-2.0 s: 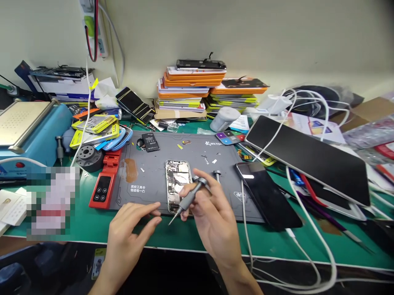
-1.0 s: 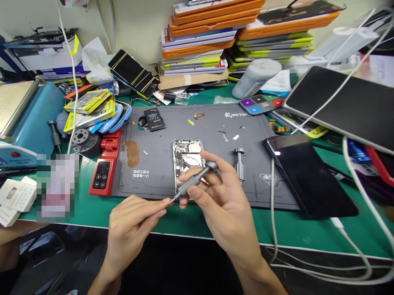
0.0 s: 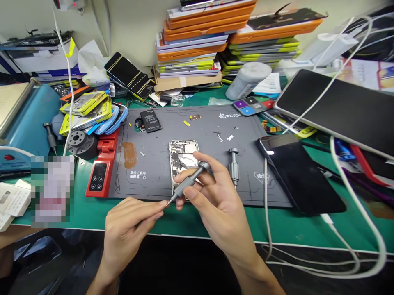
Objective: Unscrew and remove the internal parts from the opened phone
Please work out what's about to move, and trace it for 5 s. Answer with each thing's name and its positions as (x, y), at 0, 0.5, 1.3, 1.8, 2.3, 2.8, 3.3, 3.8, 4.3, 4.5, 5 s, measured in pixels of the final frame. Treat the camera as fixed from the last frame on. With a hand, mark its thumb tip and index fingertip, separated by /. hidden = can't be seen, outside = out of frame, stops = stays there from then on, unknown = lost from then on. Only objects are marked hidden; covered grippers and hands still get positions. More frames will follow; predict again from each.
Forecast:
gray precision screwdriver: (188, 181) (185, 183) (199, 182) (190, 181) (186, 187) (198, 187) (251, 189) (248, 187) (207, 174) (185, 164) (155, 142)
left hand: (159, 210)/(168, 203) (158, 212)/(168, 206) (164, 208)/(171, 205) (165, 208)/(171, 206) (149, 200)/(156, 195) (133, 154)/(134, 156) (166, 172)/(163, 174) (173, 179)/(172, 182) (163, 186)/(162, 190) (162, 188)/(158, 199) (159, 189)/(159, 199)
right hand: (187, 184)/(193, 157) (184, 185)/(190, 159) (185, 188)/(198, 168) (184, 190)/(198, 168) (195, 187)/(192, 174) (197, 191)/(217, 174) (238, 194)/(309, 175) (246, 192)/(300, 168) (215, 188)/(213, 188) (186, 169)/(175, 174) (160, 142)/(161, 141)

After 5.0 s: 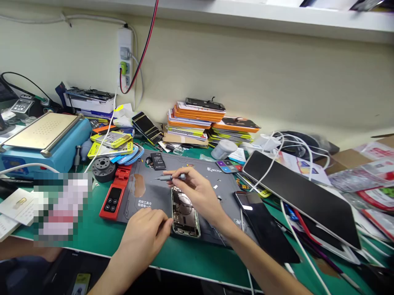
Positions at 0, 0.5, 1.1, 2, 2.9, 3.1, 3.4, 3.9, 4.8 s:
gray precision screwdriver: (171, 178) (194, 189) (198, 197) (196, 196) (198, 198) (197, 199) (196, 199) (212, 185) (198, 196)
left hand: (169, 217)/(165, 228) (180, 220)/(181, 209) (177, 225)/(183, 223) (178, 227)/(190, 219) (181, 227)/(191, 221) (181, 227)/(191, 222) (183, 227)/(191, 224) (177, 223)/(182, 214) (177, 223)/(181, 214)
right hand: (176, 179)/(175, 178) (194, 188)/(193, 167) (195, 200)/(197, 180) (195, 198)/(194, 178) (196, 200)/(198, 180) (196, 200)/(196, 179) (195, 200)/(194, 181) (208, 187)/(212, 169) (192, 207)/(195, 184)

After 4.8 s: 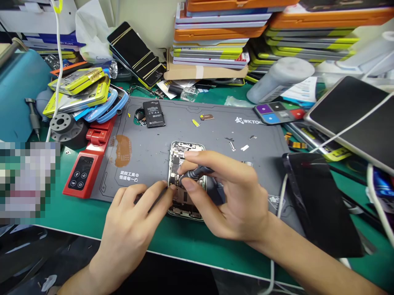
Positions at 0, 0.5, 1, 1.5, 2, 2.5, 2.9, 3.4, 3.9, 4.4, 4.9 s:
gray precision screwdriver: (196, 173) (189, 178) (190, 178) (182, 172) (198, 161) (158, 162) (188, 166) (181, 186) (183, 181) (182, 176) (182, 176)
left hand: (162, 204)/(171, 190) (164, 203)/(171, 189) (163, 203)/(173, 190) (161, 202)/(169, 187) (155, 202)/(159, 204) (155, 203)/(159, 204) (156, 209)/(159, 214) (157, 213)/(162, 208) (153, 214)/(158, 207) (149, 210)/(157, 207) (151, 210)/(159, 208)
right hand: (186, 185)/(189, 154) (197, 177)/(177, 156) (198, 177)/(175, 164) (188, 178)/(168, 166) (187, 174)/(188, 148) (170, 172)/(150, 178) (189, 172)/(190, 138) (173, 203)/(180, 160) (180, 189)/(190, 151) (178, 182)/(189, 147) (180, 182)/(185, 145)

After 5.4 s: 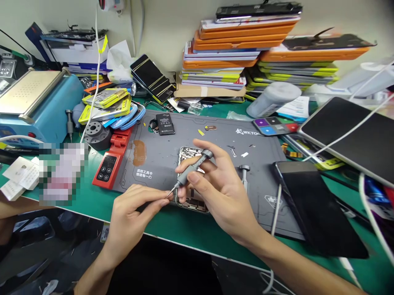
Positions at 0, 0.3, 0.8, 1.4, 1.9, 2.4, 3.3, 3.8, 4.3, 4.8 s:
gray precision screwdriver: (191, 170) (189, 171) (220, 152) (198, 169) (187, 173) (187, 177) (228, 178) stops
gray precision screwdriver: (244, 179) (244, 179) hidden hidden hidden hidden hidden hidden hidden (250, 173)
left hand: (167, 198)/(173, 199) (165, 199)/(172, 200) (166, 194)/(172, 184) (164, 197)/(169, 206) (161, 197)/(166, 206) (158, 196)/(164, 207) (187, 201)/(185, 190) (189, 189)/(186, 181) (187, 192)/(187, 184) (189, 202)/(182, 196)
right hand: (189, 171)/(194, 147) (188, 172)/(191, 146) (213, 153)/(230, 121) (187, 181)/(199, 155) (200, 174)/(189, 152) (198, 178)/(185, 158) (255, 147)/(238, 137) (266, 161)/(242, 153) (215, 184)/(232, 187) (246, 174)/(237, 176)

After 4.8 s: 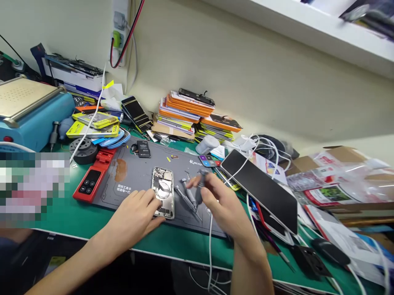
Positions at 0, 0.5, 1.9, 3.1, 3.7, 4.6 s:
gray precision screwdriver: (200, 188) (191, 208) (177, 210) (200, 211) (193, 214) (199, 219)
left hand: (162, 216)/(156, 210) (165, 227)/(159, 213) (168, 218)/(155, 217) (167, 212)/(166, 215) (166, 212)/(168, 215) (172, 216)/(170, 216)
right hand: (198, 190)/(194, 192) (186, 212)/(205, 198) (178, 220)/(186, 203) (189, 214)/(215, 198) (187, 219)/(201, 206) (187, 221)/(213, 209)

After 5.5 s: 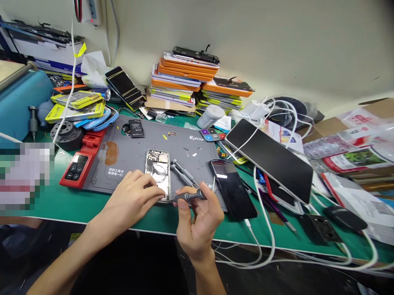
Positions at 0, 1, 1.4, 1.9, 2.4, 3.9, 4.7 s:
gray precision screwdriver: (187, 197) (183, 197) (186, 196) (192, 200) (189, 199) (179, 197) (200, 196)
left hand: (163, 194)/(163, 195) (163, 193)/(161, 191) (163, 192)/(161, 192) (165, 197)/(164, 198) (158, 188)/(159, 188) (159, 193)/(159, 196) (160, 194)/(162, 193)
right hand: (179, 202)/(201, 187) (179, 203)/(192, 188) (179, 204)/(199, 187) (178, 198)/(210, 191) (175, 199)/(204, 191) (169, 201)/(191, 185) (186, 198)/(222, 186)

